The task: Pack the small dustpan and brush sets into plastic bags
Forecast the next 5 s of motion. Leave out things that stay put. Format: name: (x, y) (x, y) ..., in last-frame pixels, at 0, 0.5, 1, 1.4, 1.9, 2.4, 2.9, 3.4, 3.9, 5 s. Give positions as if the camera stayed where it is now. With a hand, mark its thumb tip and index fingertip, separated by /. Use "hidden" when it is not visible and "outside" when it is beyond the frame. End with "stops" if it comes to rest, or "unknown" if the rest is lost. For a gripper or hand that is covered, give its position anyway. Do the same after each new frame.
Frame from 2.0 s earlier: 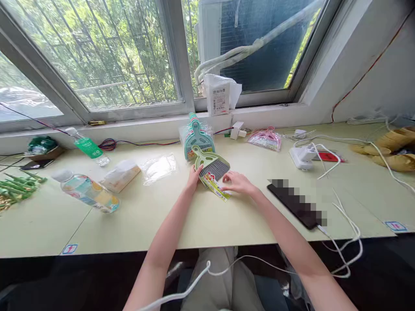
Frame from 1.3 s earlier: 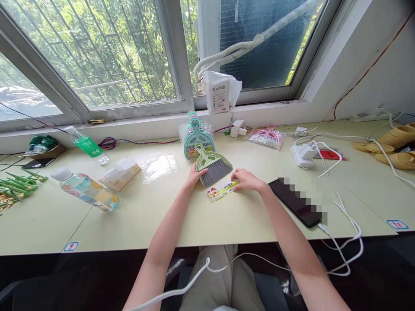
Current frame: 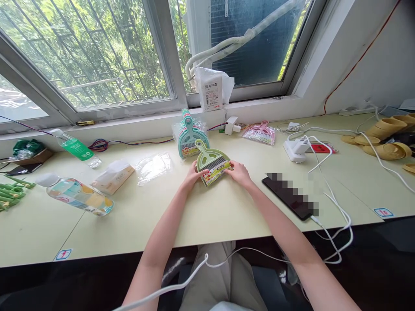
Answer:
green dustpan and brush set: (211, 164) (212, 164) (212, 160) (213, 161) (214, 162) (215, 162) (215, 161) (219, 163) (216, 163) (218, 158)
printed paper label: (216, 172) (216, 171) (217, 165) (219, 167) (219, 167) (220, 167) (219, 166) (223, 167) (219, 167) (220, 163)
clear plastic bag: (154, 167) (154, 167) (154, 167) (150, 169) (155, 164) (154, 167) (157, 152) (177, 154) (195, 154) (207, 147)
left hand: (208, 170)/(203, 160) (209, 172)/(204, 161) (208, 169)/(202, 159) (170, 164)/(167, 159) (166, 168)/(162, 168) (167, 167)/(162, 165) (166, 159)/(165, 154) (182, 161)/(184, 154) (198, 164)/(203, 159) (209, 165)/(208, 158)

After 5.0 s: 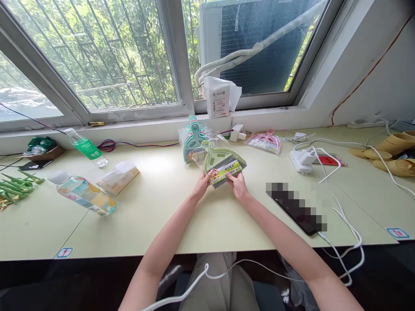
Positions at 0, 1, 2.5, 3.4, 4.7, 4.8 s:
clear plastic bag: (213, 153) (223, 156) (224, 160) (222, 161) (218, 166) (219, 166)
left hand: (213, 171)/(213, 164) (222, 175)/(220, 168) (221, 175)/(217, 169) (218, 174)/(213, 167) (212, 176)/(212, 170) (211, 175)/(211, 169)
right hand: (227, 172)/(229, 167) (231, 169)/(234, 165) (230, 168)/(231, 167) (232, 167)/(231, 168) (235, 168)/(237, 158) (235, 168)/(236, 159)

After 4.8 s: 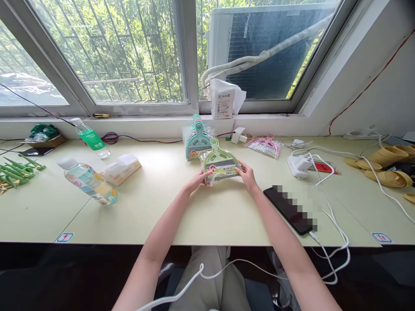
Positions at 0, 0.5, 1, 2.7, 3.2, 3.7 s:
green dustpan and brush set: (220, 163) (222, 158) (214, 158) (199, 145) (197, 144) (190, 147)
printed paper label: (222, 171) (222, 166) (214, 165) (200, 153) (198, 151) (190, 155)
clear plastic bag: (220, 165) (222, 159) (214, 159) (200, 145) (197, 144) (188, 148)
pink dustpan: (264, 146) (264, 146) (264, 146) (264, 144) (245, 153) (213, 168)
pink brush with white bristles: (264, 147) (264, 147) (264, 147) (264, 145) (244, 153) (212, 168)
clear plastic bag: (263, 149) (263, 149) (263, 149) (262, 147) (243, 157) (212, 172)
left hand: (212, 173)/(212, 167) (209, 169)/(210, 167) (200, 168)/(198, 166) (198, 169)/(203, 165) (198, 169)/(203, 167) (202, 163)/(207, 160)
right hand: (235, 168)/(237, 159) (236, 168)/(239, 160) (228, 167)/(230, 163) (273, 146)/(275, 145) unknown

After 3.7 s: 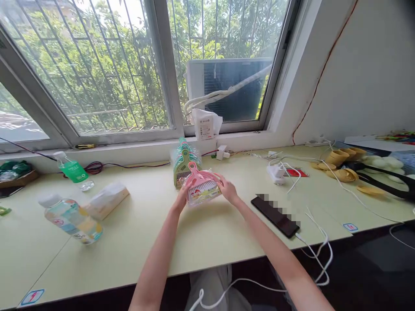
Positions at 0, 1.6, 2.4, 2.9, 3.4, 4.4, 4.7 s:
green dustpan and brush set: (182, 174) (182, 174) (182, 174) (182, 174) (182, 174) (194, 200) (187, 171)
printed paper label: (181, 181) (181, 181) (181, 181) (181, 181) (181, 181) (195, 211) (190, 182)
clear plastic bag: (181, 175) (181, 175) (181, 175) (181, 175) (181, 175) (194, 203) (187, 173)
pink dustpan: (203, 186) (202, 196) (200, 185) (200, 181) (210, 183) (231, 171) (231, 171)
pink brush with white bristles: (202, 186) (202, 195) (199, 185) (199, 182) (210, 184) (230, 172) (230, 172)
printed paper label: (204, 195) (205, 211) (208, 201) (224, 208) stops
clear plastic bag: (203, 190) (203, 202) (201, 192) (185, 185) (149, 181) (150, 188) (150, 188)
left hand: (192, 183)/(197, 179) (194, 191)/(197, 183) (191, 185)/(192, 177) (186, 183)/(190, 178) (136, 194)/(137, 191) (185, 185)/(183, 188) (181, 185)/(180, 180)
right hand: (218, 183)/(216, 175) (201, 174)/(202, 175) (226, 177)/(222, 182) (214, 188)/(212, 185) (221, 185)/(221, 181) (202, 193)/(204, 194) (198, 169)/(198, 169)

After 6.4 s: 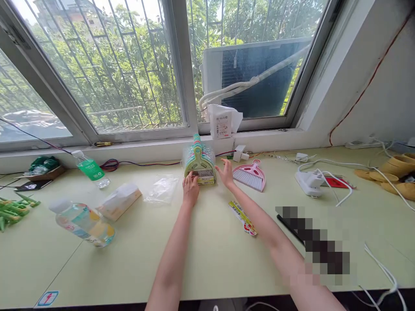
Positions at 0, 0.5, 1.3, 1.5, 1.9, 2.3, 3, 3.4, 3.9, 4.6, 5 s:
pink dustpan: (250, 175) (250, 175) (250, 175) (252, 176) (253, 176) (224, 209) (226, 214) (198, 211) (197, 210) (219, 218) (222, 222)
pink brush with white bristles: (250, 176) (250, 176) (250, 176) (253, 177) (254, 178) (224, 212) (228, 211) (257, 197) (251, 199) (223, 215) (222, 220)
left hand: (196, 183)/(198, 176) (200, 188)/(204, 181) (201, 178)/(202, 177) (202, 181)/(204, 179) (206, 190)/(208, 188) (216, 198)/(219, 194) (218, 197)/(223, 192) (189, 194)/(193, 194) (191, 196)/(190, 197) (219, 203)/(222, 198) (219, 204)/(217, 204)
right hand: (217, 166)/(222, 159) (245, 182)/(242, 178) (257, 179)/(260, 173) (267, 177)/(271, 173) (270, 171)/(267, 173) (226, 195)/(226, 193) (233, 189)/(230, 200) (260, 182)/(259, 191) (256, 188)/(257, 189) (225, 199)/(228, 198) (225, 204)/(219, 203)

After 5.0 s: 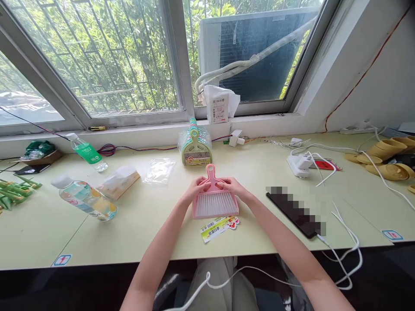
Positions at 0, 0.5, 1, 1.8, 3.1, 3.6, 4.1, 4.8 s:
pink dustpan: (215, 199) (214, 198) (202, 175) (201, 175) (208, 172) (211, 170) (211, 170) (215, 173)
pink brush with white bristles: (214, 196) (214, 195) (200, 175) (200, 175) (207, 170) (209, 169) (209, 169) (213, 171)
printed paper label: (220, 227) (220, 227) (220, 227) (211, 204) (215, 177) (217, 179) (217, 177) (220, 179)
left hand: (212, 183)/(210, 184) (211, 182)/(213, 182) (194, 172)/(193, 168) (195, 175)/(192, 166) (211, 181)/(200, 172) (209, 180)/(200, 167) unknown
right hand: (217, 183)/(213, 182) (217, 183)/(214, 181) (223, 191)/(223, 185) (227, 202)/(223, 198) (222, 177)/(230, 171) (216, 182)/(218, 176) (218, 180)/(218, 176) (220, 180)/(222, 176)

